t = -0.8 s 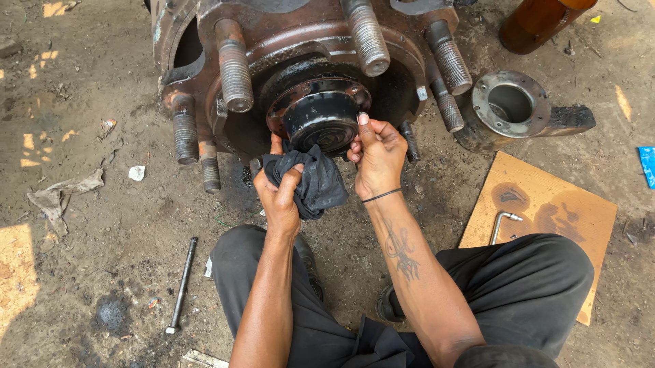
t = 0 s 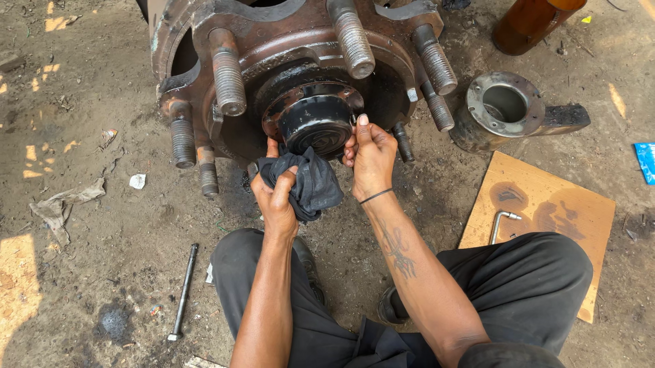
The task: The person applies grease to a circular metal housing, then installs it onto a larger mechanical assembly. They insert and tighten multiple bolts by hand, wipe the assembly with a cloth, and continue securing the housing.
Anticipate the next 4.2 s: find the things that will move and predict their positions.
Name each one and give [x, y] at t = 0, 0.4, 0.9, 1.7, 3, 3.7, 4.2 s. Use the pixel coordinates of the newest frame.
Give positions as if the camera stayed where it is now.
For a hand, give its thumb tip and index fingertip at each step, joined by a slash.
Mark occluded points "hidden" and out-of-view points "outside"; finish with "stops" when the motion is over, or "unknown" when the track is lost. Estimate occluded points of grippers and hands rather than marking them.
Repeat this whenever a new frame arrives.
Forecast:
left hand: [293, 171]/[295, 160] [294, 171]/[276, 140] [293, 172]/[285, 147] [295, 172]/[298, 167] [295, 168]/[297, 157] [290, 176]/[290, 155] [292, 173]/[295, 159]

